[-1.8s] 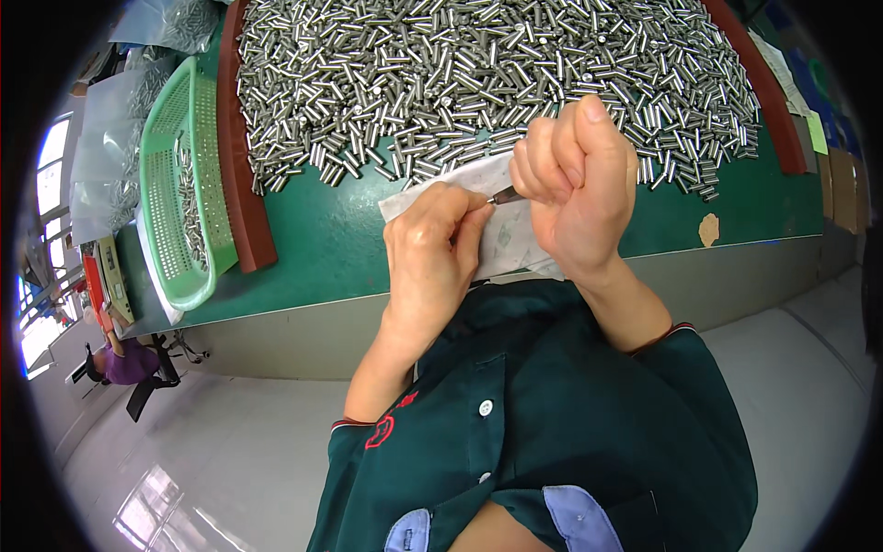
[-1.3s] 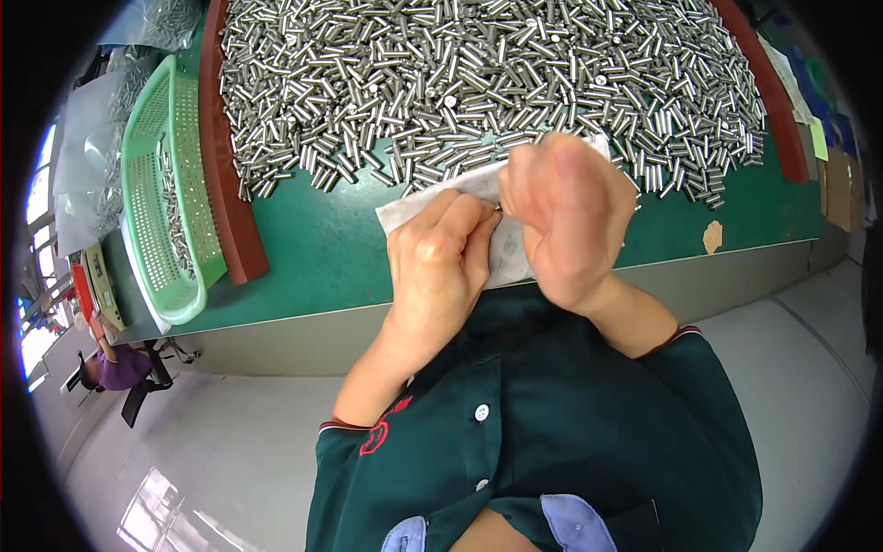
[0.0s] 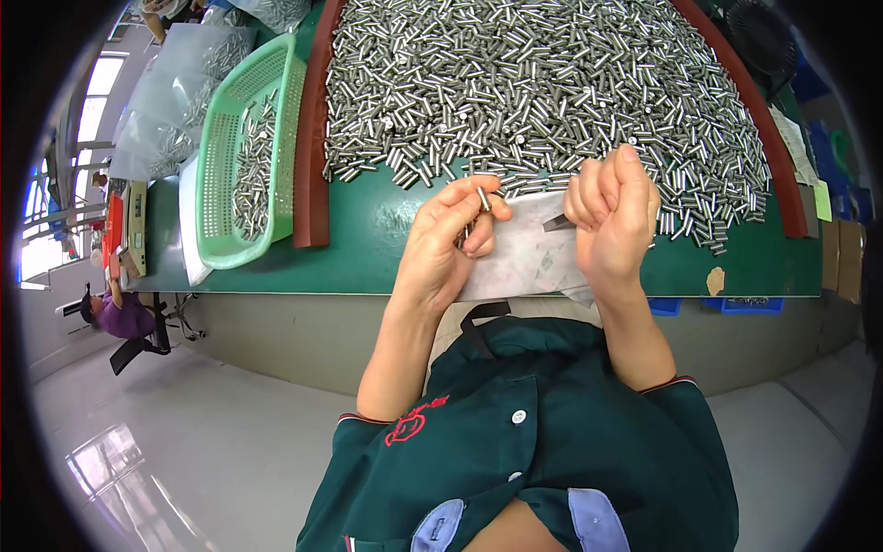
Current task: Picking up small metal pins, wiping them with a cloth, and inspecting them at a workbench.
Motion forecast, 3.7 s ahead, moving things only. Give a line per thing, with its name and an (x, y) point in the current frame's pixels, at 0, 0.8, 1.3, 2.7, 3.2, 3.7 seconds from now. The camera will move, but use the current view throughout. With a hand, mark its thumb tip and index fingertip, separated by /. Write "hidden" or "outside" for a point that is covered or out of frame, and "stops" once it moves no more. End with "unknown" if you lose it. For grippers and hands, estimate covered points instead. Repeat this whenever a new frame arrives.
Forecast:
small metal pin: hidden (428, 179) (444, 193) hidden hidden hidden
small metal pin: hidden hidden hidden (414, 181) (405, 196) (383, 209)
left hand: (469, 194)/(491, 189) (417, 190)/(418, 173) (432, 202)/(429, 197) (404, 192)/(399, 193) (397, 205)/(391, 207) (385, 222)/(382, 223)

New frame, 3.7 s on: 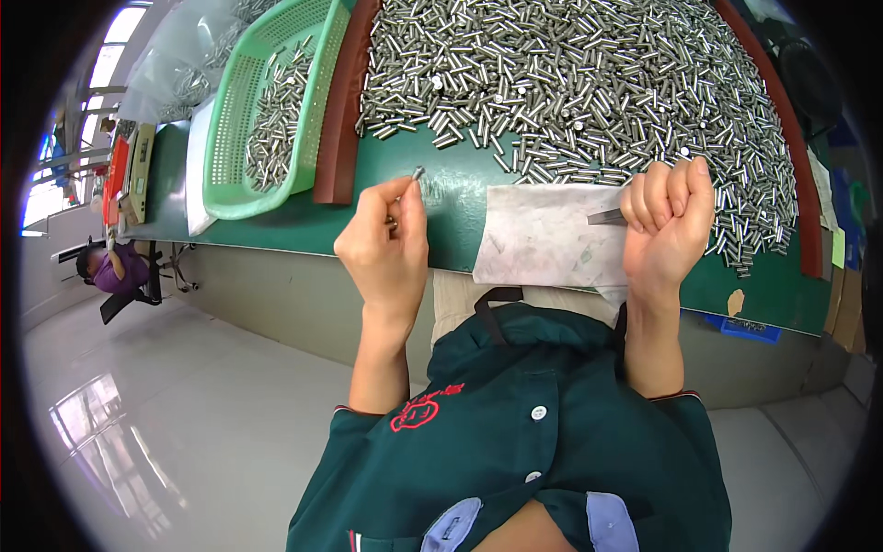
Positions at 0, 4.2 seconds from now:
left hand: (417, 188)/(413, 189) (411, 207)/(438, 188)

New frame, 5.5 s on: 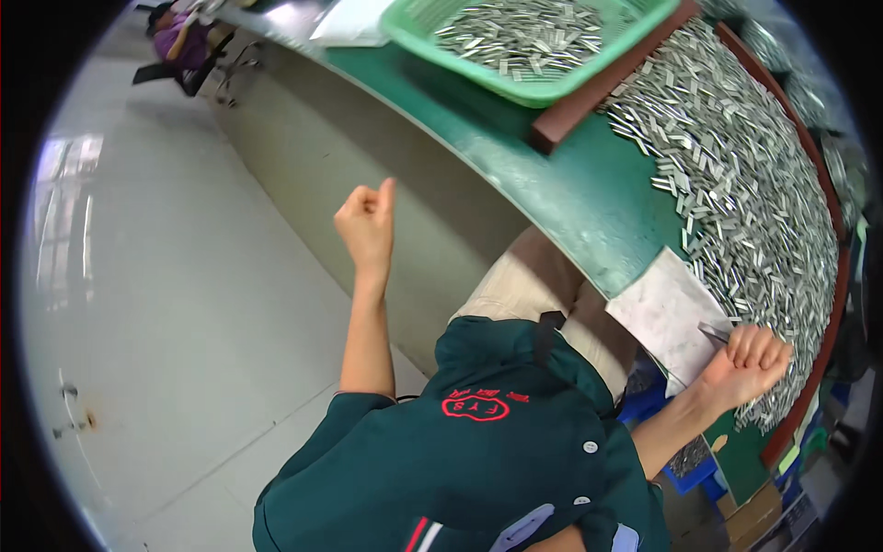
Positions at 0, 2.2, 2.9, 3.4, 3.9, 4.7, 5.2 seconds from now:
small metal pin: hidden (680, 318) (684, 318) (681, 291) (680, 263) hidden hidden
left hand: (378, 197)/(369, 198) (671, 312)/(678, 310) (673, 314)/(678, 311) (683, 287)/(688, 279) (684, 244)/(688, 259) (631, 195)/(632, 170) (623, 183)/(625, 172)

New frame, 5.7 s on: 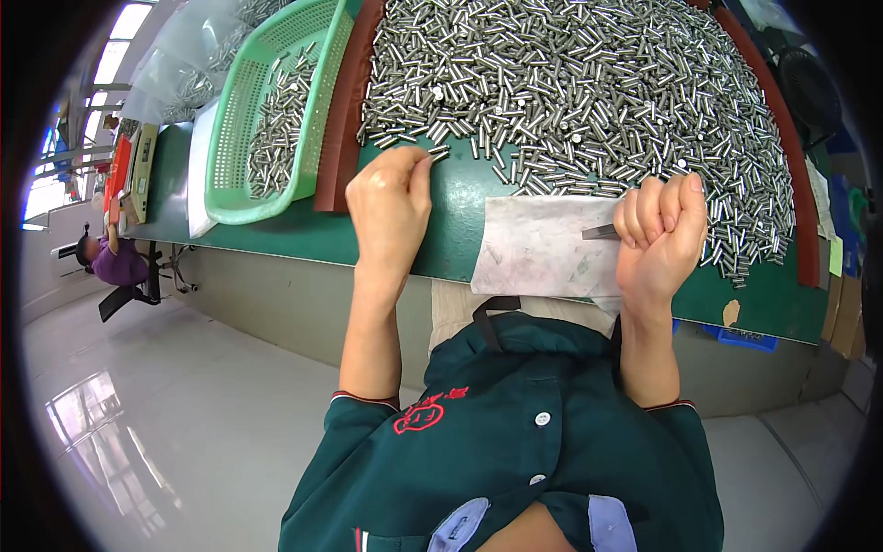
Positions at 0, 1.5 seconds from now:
left hand: (418, 166)/(415, 165) (438, 164)/(432, 148)

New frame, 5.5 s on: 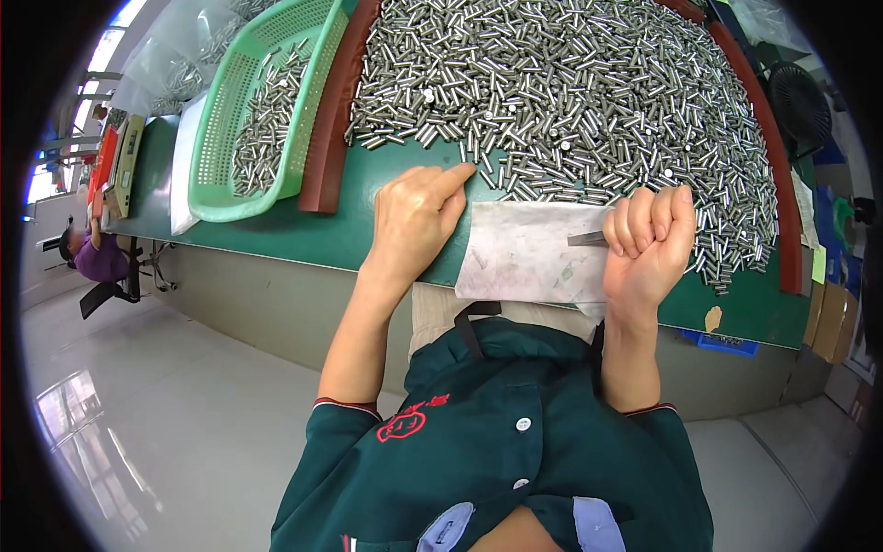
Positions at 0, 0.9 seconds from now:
left hand: (451, 187)/(464, 173) (300, 291)/(298, 286)

